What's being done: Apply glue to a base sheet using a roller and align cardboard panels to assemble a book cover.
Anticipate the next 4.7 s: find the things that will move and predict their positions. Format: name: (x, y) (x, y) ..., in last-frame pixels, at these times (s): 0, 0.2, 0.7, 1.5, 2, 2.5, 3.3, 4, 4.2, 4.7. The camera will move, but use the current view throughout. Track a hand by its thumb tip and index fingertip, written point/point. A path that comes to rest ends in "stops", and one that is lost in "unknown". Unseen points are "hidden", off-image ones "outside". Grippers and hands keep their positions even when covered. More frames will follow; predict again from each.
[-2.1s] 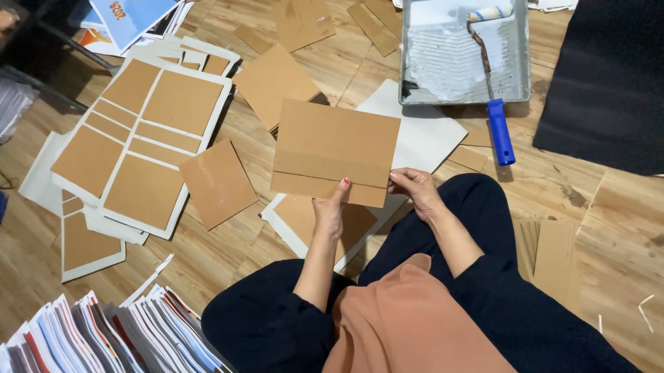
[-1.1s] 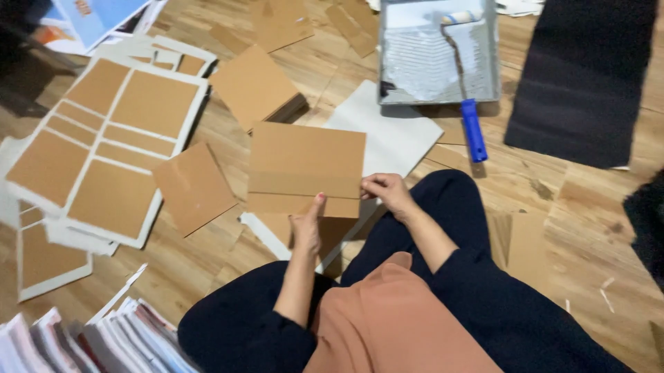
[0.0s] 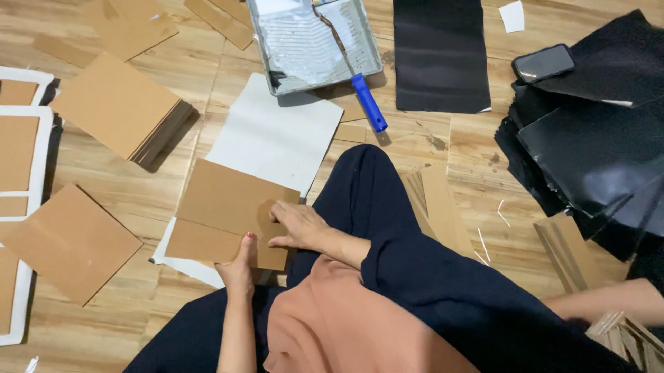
matte brown cardboard panel: (233, 214) (232, 205) (176, 241) (179, 285) (148, 277) (176, 242) (164, 244) (76, 278) (74, 304) (130, 297)
narrow cardboard spine strip: (230, 212) (228, 220) (251, 171) (250, 186) (247, 188) (249, 189) (267, 164) stops
narrow cardboard spine strip: hidden hidden hidden hidden hidden hidden hidden (463, 198) (467, 201) (211, 211)
left hand: (254, 229)/(230, 226) (246, 229)/(228, 231) (174, 265)/(160, 272) (171, 281)/(174, 264) (158, 286)/(177, 263) (157, 274)/(157, 270) (161, 286)/(162, 284) (65, 317)/(65, 322) (65, 339)/(71, 351) (121, 307)/(85, 313)
right hand: (269, 246)/(275, 221) (271, 236)/(276, 216) (285, 196)/(277, 184) (290, 189)/(285, 185) (287, 191)/(281, 186) (288, 189)/(282, 187) (419, 206)/(471, 173) (454, 206)/(473, 205) (459, 207)/(481, 202) (212, 229)/(218, 203)

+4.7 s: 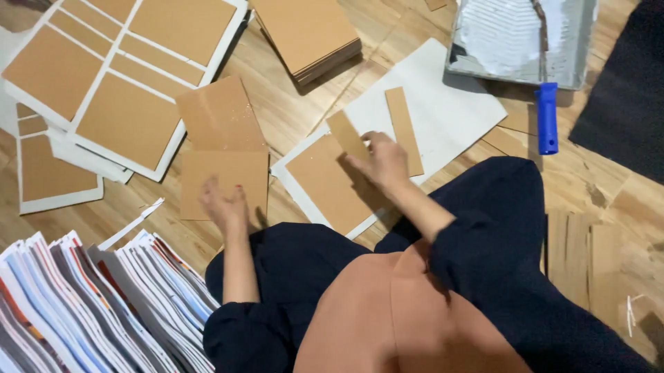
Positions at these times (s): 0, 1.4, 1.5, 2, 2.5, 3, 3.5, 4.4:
narrow cardboard spine strip: (353, 143) (359, 169) (359, 170) (360, 170) (360, 171) (357, 169) (349, 161) (343, 146)
left hand: (238, 186)/(214, 176) (325, 151)/(327, 139) (325, 152)/(326, 140) (324, 149)/(326, 139) (325, 148)/(328, 140) (324, 150)/(324, 140) (318, 146)/(318, 136) (319, 138)/(312, 128)
right hand: (346, 159)/(362, 138) (388, 209)/(393, 199) (388, 210)/(394, 200) (389, 208)/(394, 198) (390, 208)/(395, 199) (391, 204)/(393, 197) (384, 196)/(386, 190) (385, 174)/(386, 177)

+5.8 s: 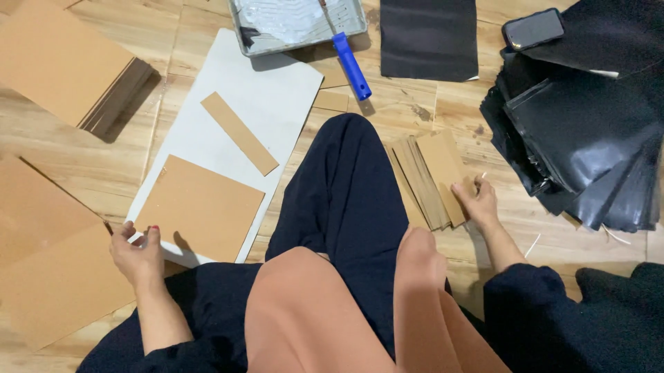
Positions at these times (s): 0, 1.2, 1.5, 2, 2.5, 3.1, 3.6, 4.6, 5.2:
narrow cardboard spine strip: (240, 134) (240, 134) (240, 134) (202, 180) (192, 194) (200, 195) (194, 197) stops
narrow cardboard spine strip: (446, 174) (417, 173) stops
left hand: (151, 228)/(131, 224) (178, 251)/(150, 243) (190, 249)/(174, 236) (211, 252)/(192, 231) (212, 253)/(192, 232) (209, 257)/(189, 237) stops
right hand: (455, 187)/(478, 180) (404, 147)/(445, 129) (223, 183)/(248, 165) (221, 207)/(229, 183) (216, 217)/(221, 194) (228, 210)/(225, 196) (217, 218)/(222, 198) (219, 221)/(226, 198) (219, 223)/(224, 201)

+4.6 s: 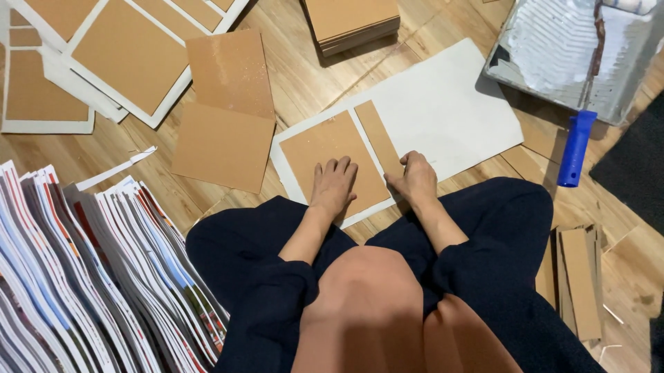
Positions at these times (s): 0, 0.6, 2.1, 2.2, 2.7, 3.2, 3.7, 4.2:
narrow cardboard spine strip: (381, 144) (377, 146) (365, 123) (362, 120) (358, 116) (373, 111) outside (535, 79)
left hand: (354, 196)/(354, 169) (354, 199)/(354, 171) (382, 172)/(371, 149) (381, 168)/(370, 146) (377, 165)/(368, 144) (375, 160)/(360, 119) (358, 147)/(304, 122) (346, 176)/(346, 131)
right hand: (386, 177)/(405, 164) (385, 179)/(402, 165) (389, 167)/(397, 156) (389, 166)/(396, 155) (387, 164)/(394, 154) (385, 149)/(399, 141) outside (519, 125)/(529, 119)

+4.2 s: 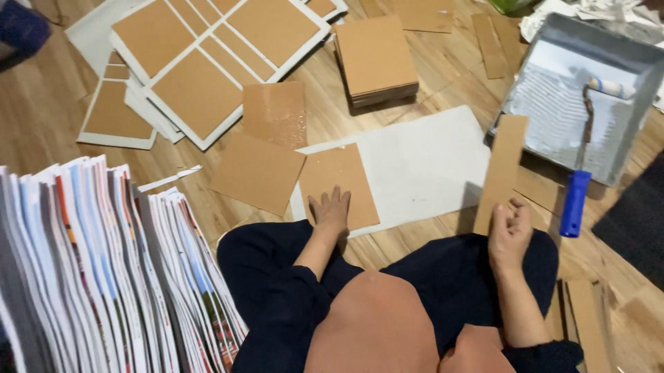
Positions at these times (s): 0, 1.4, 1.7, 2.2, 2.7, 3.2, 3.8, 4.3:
narrow cardboard spine strip: (500, 174) (480, 173) (534, 163) (536, 174) (440, 181) (405, 174) (393, 158) (390, 155)
glossy glue-coated cardboard panel: (275, 115) (275, 115) (275, 115) (275, 115) (298, 109) (284, 83) (287, 74) (292, 77)
left hand: (343, 234)/(348, 193) (228, 174)/(215, 164) (241, 138)/(241, 129) (243, 161)/(234, 153) (260, 149)/(258, 147) (245, 129)/(243, 129) (256, 143)/(255, 145) (259, 142)/(256, 144)
right hand: (499, 208)/(508, 203) (484, 205)/(497, 197) (549, 203)/(556, 196) (550, 204)/(560, 206) (457, 196)/(457, 200) (418, 191)/(421, 185) (391, 176)/(405, 163) (387, 173)/(404, 160)

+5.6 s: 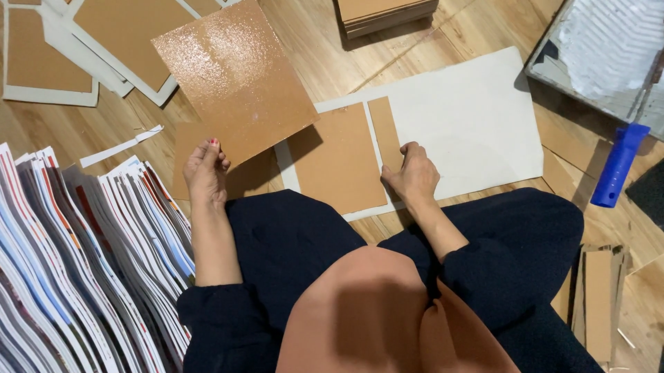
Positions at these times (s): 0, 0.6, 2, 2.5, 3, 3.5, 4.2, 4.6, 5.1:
narrow cardboard spine strip: (599, 306) (599, 306) (599, 306) (599, 306) (599, 306) (621, 301) (456, 199) (464, 212) (426, 156)
glossy glue-coated cardboard panel: (236, 83) (233, 85) (231, 90) (236, 88) (268, 99) (264, 80) (226, 85) (223, 88) (218, 94)
left hand: (216, 140)/(215, 143) (214, 140)/(213, 143) (213, 140)/(212, 142) (214, 140)/(212, 141) (207, 133)/(201, 138) (209, 140)/(203, 144) (206, 152)/(202, 156) (210, 149)/(210, 150) (209, 153)/(208, 153)
right hand: (382, 170)/(405, 153) (387, 165)/(407, 153) (384, 186)/(408, 171) (402, 175)/(428, 166) (651, 332)/outside (608, 330)/(628, 332) (494, 175)/(491, 177) (456, 224)/(452, 196) (435, 154)/(439, 146)

